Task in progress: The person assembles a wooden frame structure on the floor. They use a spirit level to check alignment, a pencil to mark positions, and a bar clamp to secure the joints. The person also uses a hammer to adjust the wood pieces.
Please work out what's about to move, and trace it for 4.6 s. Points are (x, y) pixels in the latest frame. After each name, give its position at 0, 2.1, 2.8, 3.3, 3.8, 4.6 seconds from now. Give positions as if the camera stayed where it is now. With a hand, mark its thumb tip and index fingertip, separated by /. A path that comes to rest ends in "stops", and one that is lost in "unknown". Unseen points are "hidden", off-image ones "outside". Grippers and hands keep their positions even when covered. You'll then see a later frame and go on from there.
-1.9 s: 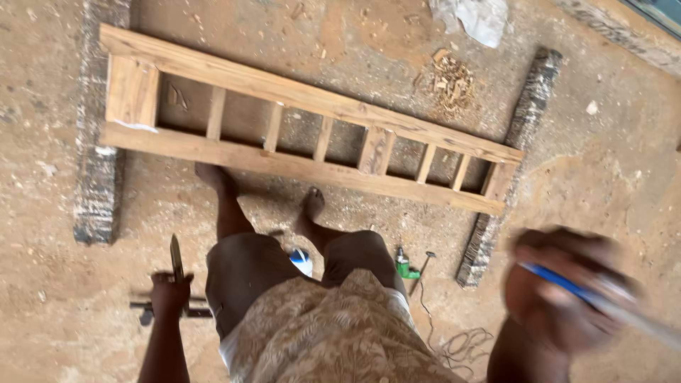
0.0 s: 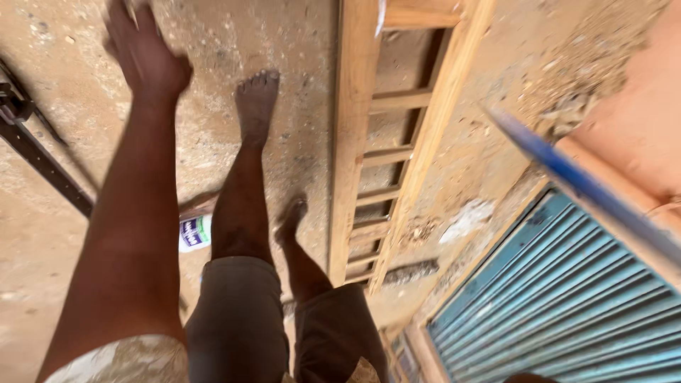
long rusty bar clamp: (37, 157) (57, 161) (141, 251) (147, 231) (142, 233) (275, 267)
blue-capped pen: (580, 183) hidden outside outside outside hidden
left hand: (177, 61)/(145, 18) (83, 185)/(76, 185) (173, 203)/(168, 194) (179, 187)/(173, 179) (196, 201)/(187, 193) (334, 214)/(323, 209)
right hand: (609, 334)/(623, 310) outside (21, 178)/outside unknown

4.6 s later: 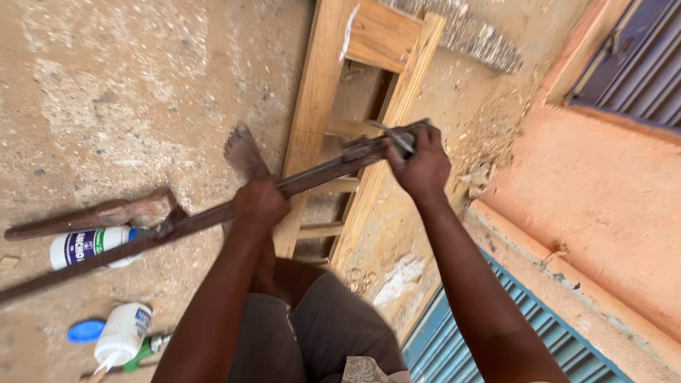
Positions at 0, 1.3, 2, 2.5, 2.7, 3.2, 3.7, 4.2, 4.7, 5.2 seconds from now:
long rusty bar clamp: (213, 216) (331, 81) (343, 81) (358, 84) (361, 86) (370, 85) (335, 89) (343, 83) (325, 91) (345, 81)
thin metal rod: (394, 136) (461, 113) (459, 105) (461, 106) (461, 125) (463, 118) (441, 112) (452, 102) (443, 106) (448, 105)
left hand: (283, 192)/(271, 189) (371, 105)/(365, 100) (367, 101)/(362, 95) (395, 119)/(393, 99) (409, 120)/(405, 101) (401, 114)/(405, 90) (368, 108)/(359, 101) (375, 113)/(367, 97) (374, 107)/(365, 101) (376, 104)/(367, 93)
right hand: (388, 143)/(413, 129) (450, 112)/(452, 118) (451, 102)/(458, 107) (458, 103)/(461, 105) (465, 104)/(457, 109) (452, 113)/(456, 107) (434, 112)/(436, 110) (445, 102)/(442, 106) (435, 113)/(436, 115) (442, 104)/(440, 105)

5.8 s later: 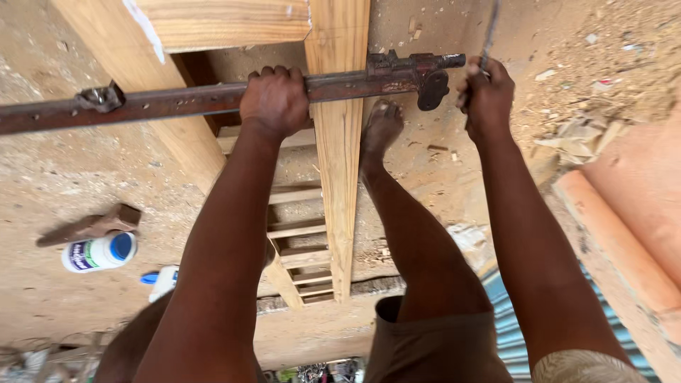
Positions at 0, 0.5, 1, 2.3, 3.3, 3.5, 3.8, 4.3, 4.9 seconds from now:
thin metal rod: (486, 48) (491, 195) (452, 128) outside (439, 111) (436, 111) (434, 105) (476, 114) outside
left hand: (297, 103)/(287, 84) (304, 91)/(297, 84) (311, 109)/(297, 92) (300, 100)/(294, 100) (312, 114)/(295, 88) (312, 114)/(296, 86) (305, 105)/(291, 93) (308, 94)/(302, 88) (303, 95)/(298, 95)
right hand: (469, 67)/(467, 64) (491, 235)/(492, 218) (452, 157)/(456, 139) outside (437, 142)/(427, 145) (437, 140)/(426, 143) (430, 130)/(419, 130) (490, 134)/(481, 123) outside

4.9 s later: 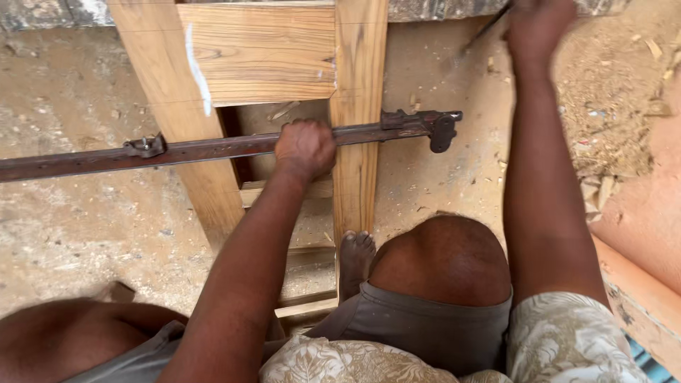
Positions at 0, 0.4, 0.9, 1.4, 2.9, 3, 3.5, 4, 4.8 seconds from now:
thin metal rod: (490, 27) (481, 136) (441, 161) (443, 161) (488, 30) (544, 29) (455, 130) (441, 166) (479, 115)
left hand: (322, 144)/(317, 146) (326, 144)/(315, 144) (331, 161)/(312, 140) (330, 158)/(315, 137) (321, 144)/(310, 148) (321, 144)/(309, 146) (327, 149)/(316, 143) (331, 154)/(312, 146) (322, 150)/(316, 152)
right hand: outside (509, 158)/(500, 154) (440, 191)/(436, 182) (443, 197)/(440, 186) (512, 0)/(518, 3) (554, 13)/(558, 21) (456, 161)/(451, 157) (442, 195)/(434, 191) (506, 100)/(501, 107)

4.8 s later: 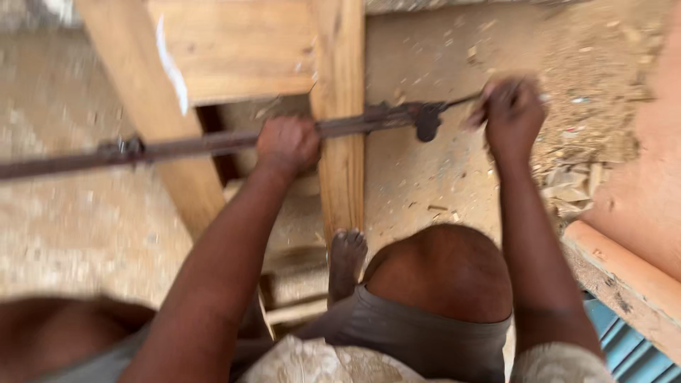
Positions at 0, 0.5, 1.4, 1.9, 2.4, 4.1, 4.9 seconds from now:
thin metal rod: (468, 99) (450, 51) (481, 43) (442, 144) (433, 152) (477, 102) (459, 58)
left hand: (310, 141)/(304, 144) (312, 135)/(302, 146) (311, 134)/(304, 134) (314, 146)/(300, 128) (316, 150)/(298, 128) (308, 140)/(296, 136) (310, 137)/(302, 145)
right hand: (496, 81)/(490, 89) outside (503, 66)/(496, 71) (445, 166)/(443, 153) (431, 181)/(434, 167) (545, 41)/(538, 19) outside

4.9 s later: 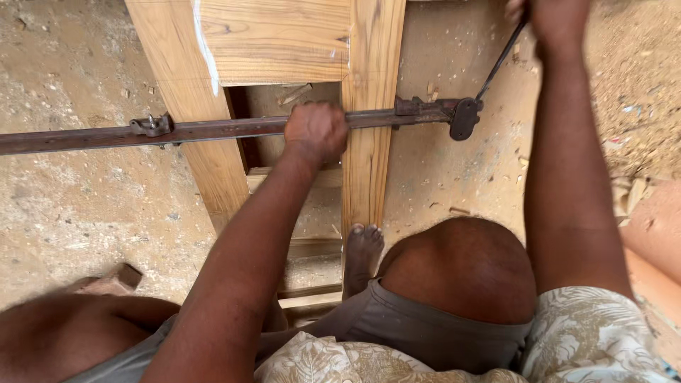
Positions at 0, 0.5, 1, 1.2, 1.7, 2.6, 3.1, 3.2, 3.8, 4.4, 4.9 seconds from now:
long rusty bar clamp: (243, 128) (244, 120) (239, 117) (246, 114) (240, 118) (244, 117) (241, 117) (239, 122) (242, 124) (241, 87) (244, 120)
thin metal rod: (502, 55) (508, 84) (472, 147) (475, 153) (463, 153) (461, 145) (484, 146) (487, 150) (508, 119) (539, 29) (508, 46)
left hand: (337, 127)/(329, 133) (335, 120)/(325, 130) (335, 121)/(331, 118) (338, 121)/(334, 122) (339, 138)/(318, 120) (337, 117)/(327, 119) (336, 115)/(325, 120) (336, 116)/(326, 115) (335, 126)/(324, 120) (336, 111)/(333, 111) (337, 110)/(335, 109)
right hand: outside (536, 109)/(536, 99) (475, 159)/(469, 152) (474, 172)/(469, 166) (460, 173)/(454, 171) (459, 152)/(451, 154) (507, 170)/(504, 164) (519, 169)/(511, 165) (557, 99)/(557, 102) outside outside

